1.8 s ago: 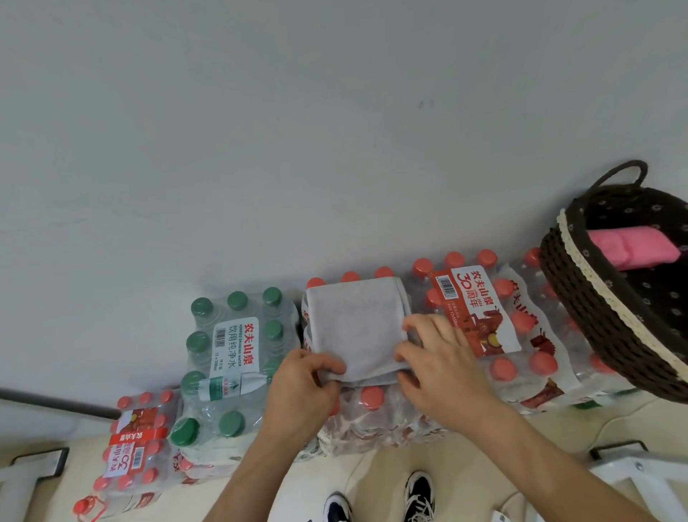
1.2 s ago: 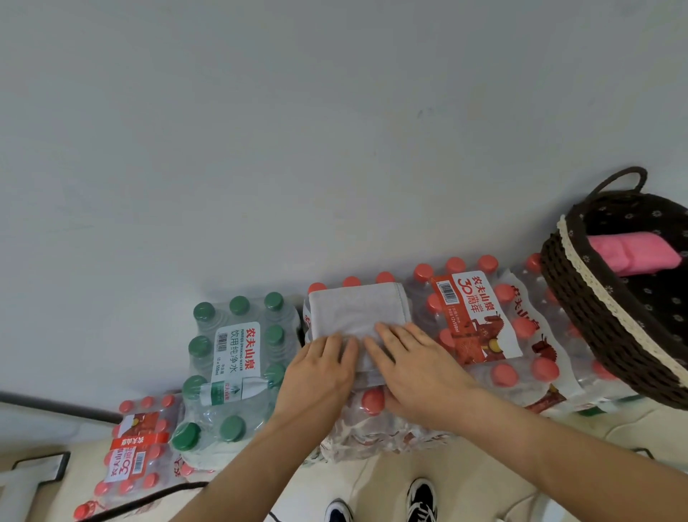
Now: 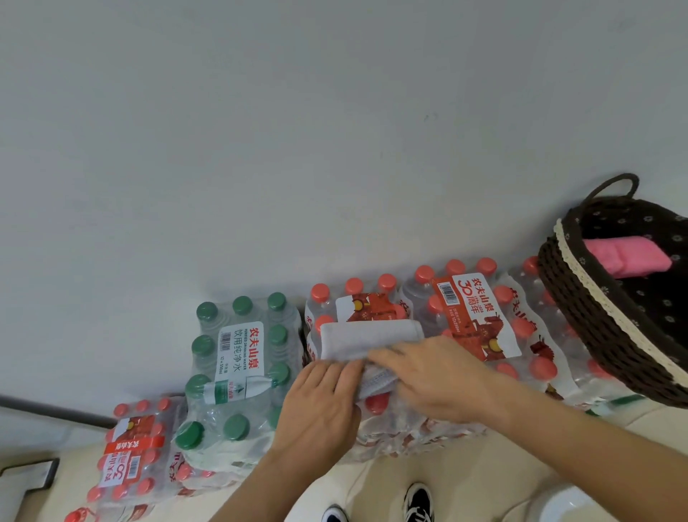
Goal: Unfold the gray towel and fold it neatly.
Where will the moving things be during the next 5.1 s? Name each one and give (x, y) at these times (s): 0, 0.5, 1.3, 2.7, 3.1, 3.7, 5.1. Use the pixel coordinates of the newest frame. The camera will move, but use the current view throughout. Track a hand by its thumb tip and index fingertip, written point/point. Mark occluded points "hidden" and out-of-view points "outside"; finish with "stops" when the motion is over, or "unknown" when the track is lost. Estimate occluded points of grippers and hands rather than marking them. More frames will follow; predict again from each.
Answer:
gray towel: (369, 347) (378, 355) (375, 338) (597, 271) outside (673, 291) (661, 297)
left hand: (355, 404)/(363, 370) (352, 349)/(348, 344) (353, 335)/(358, 326) (550, 282)/(507, 245) outside (633, 299)/(633, 278) (630, 304)/(626, 283)
right hand: (395, 373)/(371, 351) (390, 378)/(381, 329) (389, 320)/(397, 293) (621, 269)/(604, 267) outside (680, 294)/(669, 288) (661, 284)/(650, 270)

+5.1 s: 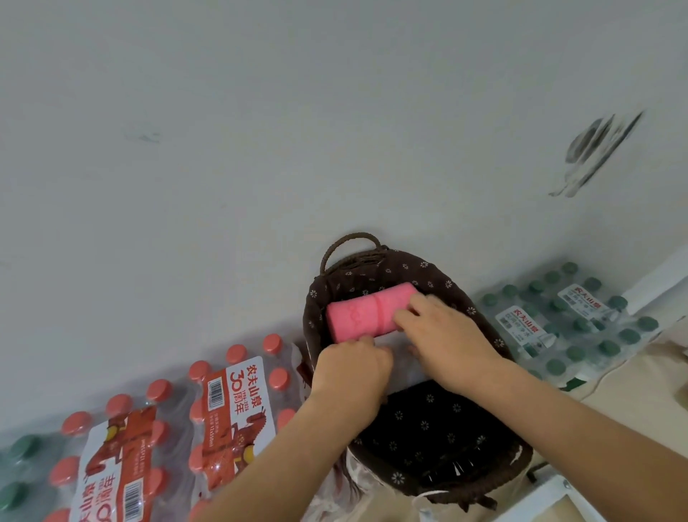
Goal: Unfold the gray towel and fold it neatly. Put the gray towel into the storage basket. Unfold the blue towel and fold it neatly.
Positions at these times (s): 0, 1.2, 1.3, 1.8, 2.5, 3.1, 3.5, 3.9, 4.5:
gray towel: (400, 364) (315, 432) hidden hidden hidden hidden hidden hidden hidden
left hand: (378, 376)/(377, 349) (141, 407)/(165, 398) (25, 493)/(53, 462) outside unknown
right hand: (413, 343)/(401, 328) (163, 377)/(170, 368) (45, 447)/(61, 431) outside unknown

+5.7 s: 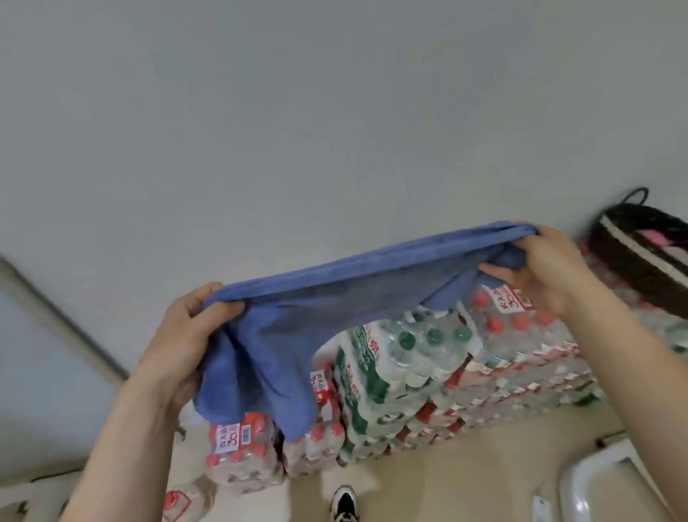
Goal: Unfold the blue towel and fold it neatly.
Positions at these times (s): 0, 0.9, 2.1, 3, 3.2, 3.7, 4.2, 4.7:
blue towel: (349, 296) (511, 242) (507, 287) (539, 279) (528, 277) (511, 283) (469, 308) (460, 297)
left hand: (248, 312)/(239, 318) (428, 279)/(447, 272) (588, 304)/(568, 299) (621, 300)/(619, 293) (526, 293)/(541, 284) (398, 320)/(383, 326) (401, 336)/(398, 323) (395, 346)/(399, 363)
right hand: (499, 236)/(479, 230) (591, 241)/(584, 241) (607, 295)/(609, 286) (633, 289)/(627, 280) (588, 274)/(576, 268) (456, 269)/(442, 267) (381, 271)/(374, 283) (358, 264)/(357, 265)

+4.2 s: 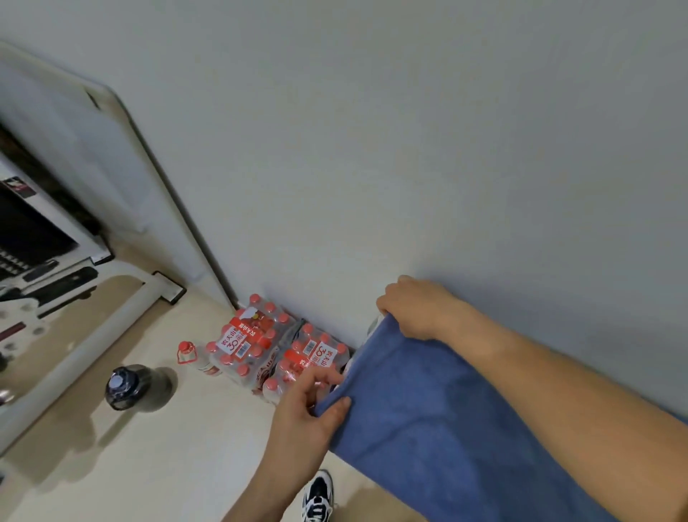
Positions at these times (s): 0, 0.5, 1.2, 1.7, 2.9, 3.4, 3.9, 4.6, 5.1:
blue towel: (473, 447) (477, 422) (486, 422) (498, 456) outside outside outside outside outside
left hand: (346, 401)/(349, 386) (342, 403)/(333, 423) (333, 416)/(337, 416) (348, 387)/(357, 359) outside outside/(586, 486) outside (599, 415)/(597, 398) (578, 406)/(579, 395)
right hand: (408, 308)/(393, 314) (389, 281)/(389, 281) (398, 260)/(398, 269) (394, 264)/(402, 282) outside outside outside outside outside

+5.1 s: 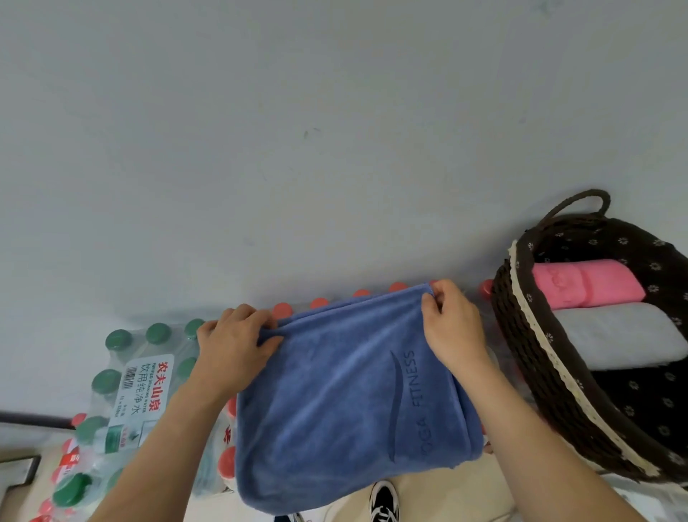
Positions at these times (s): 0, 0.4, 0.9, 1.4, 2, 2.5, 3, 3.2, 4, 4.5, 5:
blue towel: (355, 396) (350, 393) (348, 397) (361, 404) (356, 399) (357, 390) (360, 394) (363, 397) (370, 406) (367, 405) (374, 417)
left hand: (277, 333)/(277, 323) (257, 321)/(204, 337) (326, 316)/(335, 308) (438, 302)/(433, 295) (400, 297)/(406, 290) (410, 287)/(419, 287) (404, 277)/(414, 276) (400, 272)/(410, 271) (399, 276)/(403, 275) (393, 275)/(401, 271) (274, 256)/(294, 245)
right hand: (429, 290)/(427, 294) (428, 290)/(428, 294) (421, 335)/(431, 309) (424, 344)/(430, 332) (427, 300)/(433, 306) (414, 284)/(415, 284) (418, 304)/(414, 306) (414, 348)/(444, 370) (483, 441)/(503, 469) (479, 447)/(495, 457) (482, 396)/(493, 400)

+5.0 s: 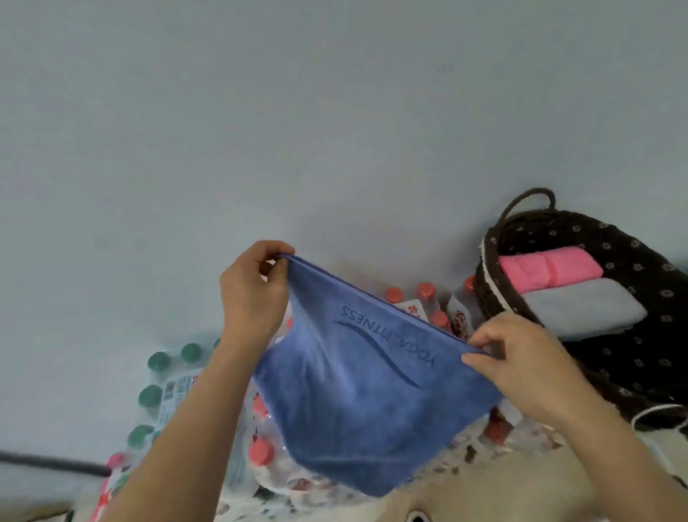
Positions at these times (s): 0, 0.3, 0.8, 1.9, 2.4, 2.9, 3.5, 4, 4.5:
blue towel: (371, 382) (297, 282) (318, 371) (338, 378) (343, 378) (345, 381) (349, 378) (341, 379) (336, 411)
left hand: (280, 262)/(294, 251) (133, 190)/(125, 174) (217, 445)/(221, 435) (436, 455)/(432, 445) (457, 439)/(444, 438) (465, 439)/(458, 437) (349, 464)/(356, 419) (254, 466)/(255, 442) (237, 510)/(244, 501)
right hand: (462, 361)/(469, 360) (407, 171)/(407, 171) (443, 420)/(421, 412) (462, 432)/(460, 419) (470, 424)/(464, 423) (468, 422)/(461, 426) (473, 418)/(465, 420) (470, 444)/(454, 433) (480, 498)/(478, 504)

